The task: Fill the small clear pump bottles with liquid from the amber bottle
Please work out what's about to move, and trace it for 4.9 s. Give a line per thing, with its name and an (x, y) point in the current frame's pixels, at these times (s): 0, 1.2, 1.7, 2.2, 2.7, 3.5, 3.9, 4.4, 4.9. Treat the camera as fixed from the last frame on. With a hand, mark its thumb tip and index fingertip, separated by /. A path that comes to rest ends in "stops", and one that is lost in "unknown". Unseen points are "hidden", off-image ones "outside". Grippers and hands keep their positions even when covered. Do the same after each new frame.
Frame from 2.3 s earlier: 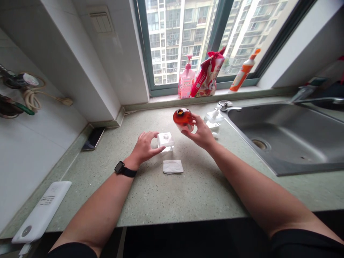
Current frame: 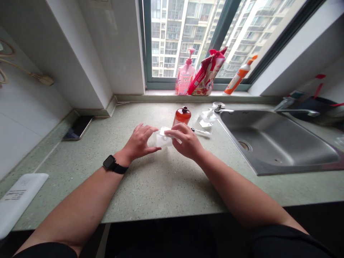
small clear square bottle: (163, 138) (161, 139) (156, 136) (155, 135) (151, 130) (160, 136) (162, 138) stops
folded white tissue: (171, 135) (168, 137) (165, 132) (165, 133) (161, 147) (162, 161) stops
white pump head with tube: (204, 133) (204, 133) (204, 133) (204, 133) (204, 133) (204, 133) (204, 133) (204, 114) (179, 124)
left hand: (161, 148)/(159, 132) (161, 147)/(160, 133) (159, 143)/(155, 130) (155, 141)/(153, 128) (155, 138)/(146, 124) (159, 144)/(153, 131) (160, 147)/(155, 133) (160, 149)/(155, 134) (161, 150)/(157, 135)
right hand: (174, 136)/(164, 134) (170, 139)/(161, 140) (169, 135)/(161, 131) (167, 135)/(163, 131) (162, 147)/(162, 148) (200, 116)/(199, 123) (204, 139)/(205, 134) (202, 122)/(201, 118) (178, 130)/(178, 127)

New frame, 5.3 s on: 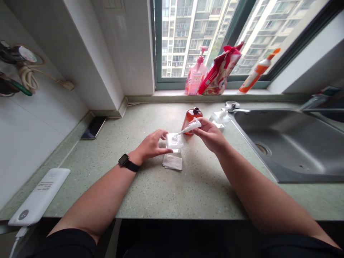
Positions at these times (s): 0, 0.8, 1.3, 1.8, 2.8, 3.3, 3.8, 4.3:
white pump head with tube: (193, 125) (189, 129) (179, 137) (179, 138) stops
right hand: (191, 130)/(191, 127) (186, 135)/(186, 129) (177, 142)/(174, 137) (179, 143)/(172, 138) (179, 145)/(174, 137) (182, 144)/(174, 137) (185, 139)/(180, 139) (182, 141)/(177, 138)

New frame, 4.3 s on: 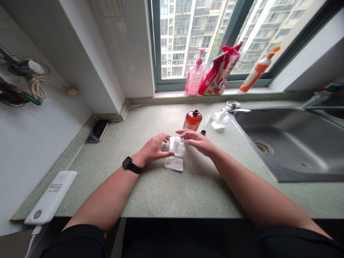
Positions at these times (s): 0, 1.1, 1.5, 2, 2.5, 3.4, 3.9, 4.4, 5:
amber bottle: (192, 121) (192, 121) (192, 121) (192, 121) (192, 121) (192, 121) (192, 121) (192, 124) (172, 137)
small clear square bottle: (176, 147) (176, 147) (176, 144) (207, 131) (233, 119) (230, 130) (227, 132) stops
white pump head with tube: (180, 143) (179, 142) (183, 142) (210, 121) (242, 112) (237, 122) stops
left hand: (175, 155)/(173, 141) (174, 155)/(174, 140) (176, 154)/(172, 138) (171, 146)/(170, 131) (171, 145)/(171, 133) (170, 145)/(171, 136) (170, 146)/(172, 137) (171, 147)/(172, 138) (173, 151)/(172, 131)
right hand: (182, 143)/(177, 140) (177, 148)/(172, 141) (174, 146)/(175, 140) (203, 125)/(201, 120) (233, 111)/(236, 111) (226, 125)/(233, 123) (223, 114)/(226, 106) (190, 129)/(198, 115) (174, 147)/(174, 131)

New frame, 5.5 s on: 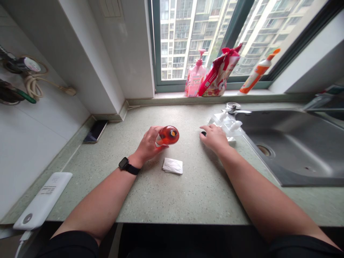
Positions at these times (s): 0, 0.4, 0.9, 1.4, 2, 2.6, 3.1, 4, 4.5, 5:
amber bottle: (168, 136) (167, 134) (168, 136) (168, 136) (168, 137) (168, 136) (168, 136) (191, 129) (215, 122) (212, 123)
small black screw cap: (204, 133) (198, 133) (188, 132) (183, 132) (182, 136) (182, 134) (182, 135) (203, 124) (226, 114) (222, 115)
right hand: (201, 134)/(201, 129) (192, 132)/(190, 134) (188, 129)/(191, 131) (183, 134)/(183, 130) (183, 138)/(178, 136) (185, 138)/(180, 132) (184, 141)/(180, 133) (200, 125)/(200, 123) (222, 113)/(223, 112) (220, 114)/(220, 112)

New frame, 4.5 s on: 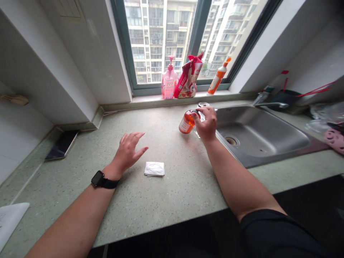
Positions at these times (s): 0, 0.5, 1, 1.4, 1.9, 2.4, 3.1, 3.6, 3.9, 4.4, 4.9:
amber bottle: (188, 122) (186, 123) (186, 123) (186, 123) (186, 123) (186, 123) (186, 123) (186, 123) (187, 122) (168, 125) (143, 140)
small black screw cap: (195, 113) (193, 114) (190, 113) (190, 113) (190, 113) (190, 113) (190, 113) (190, 113) (192, 112) (175, 114) (151, 132)
left hand: (146, 147)/(145, 134) (147, 148)/(146, 135) (147, 148)/(147, 136) (147, 147)/(147, 142) (145, 148)/(134, 155) (144, 147)/(133, 154) (145, 148)/(134, 154) (146, 149)/(134, 154) (146, 149)/(134, 154) (147, 148)/(143, 135) (150, 150)/(141, 132)
right hand: (192, 113)/(194, 112) (192, 114)/(192, 112) (192, 114)/(194, 107) (161, 139)/(158, 140) (156, 145)/(157, 150) (156, 147)/(155, 150) (156, 149)/(154, 152) (197, 97)/(199, 99) (186, 112)/(190, 112) (171, 117)/(173, 116) (152, 135)/(149, 134)

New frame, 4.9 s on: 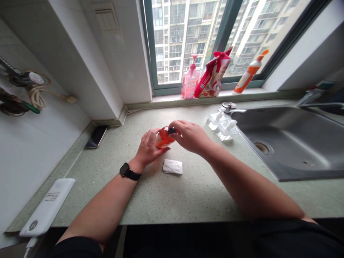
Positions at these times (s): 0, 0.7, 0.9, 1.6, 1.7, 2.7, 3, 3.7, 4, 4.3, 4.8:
amber bottle: (164, 138) (161, 137) (161, 137) (161, 135) (161, 135) (160, 135) (151, 130) (140, 130) stops
small black screw cap: (171, 131) (169, 133) (169, 132) (169, 131) (169, 131) (170, 131) (177, 120) (185, 133) stops
left hand: (169, 148)/(162, 130) (166, 143)/(158, 129) (165, 143)/(159, 129) (164, 142)/(158, 128) (164, 142)/(158, 128) (162, 141)/(158, 127) (156, 137)/(147, 123) (147, 132)/(130, 117) (151, 135)/(145, 122) (163, 144)/(165, 141) (165, 146)/(167, 146)
right hand: (173, 134)/(170, 133) (167, 135)/(173, 134) (167, 135)/(173, 135) (170, 135)/(168, 130) (169, 136)/(169, 129) (170, 134)/(165, 132) (178, 123)/(171, 119) (186, 135)/(182, 132) (191, 126)/(190, 120) (229, 115)/(237, 108) (225, 127)/(231, 126)

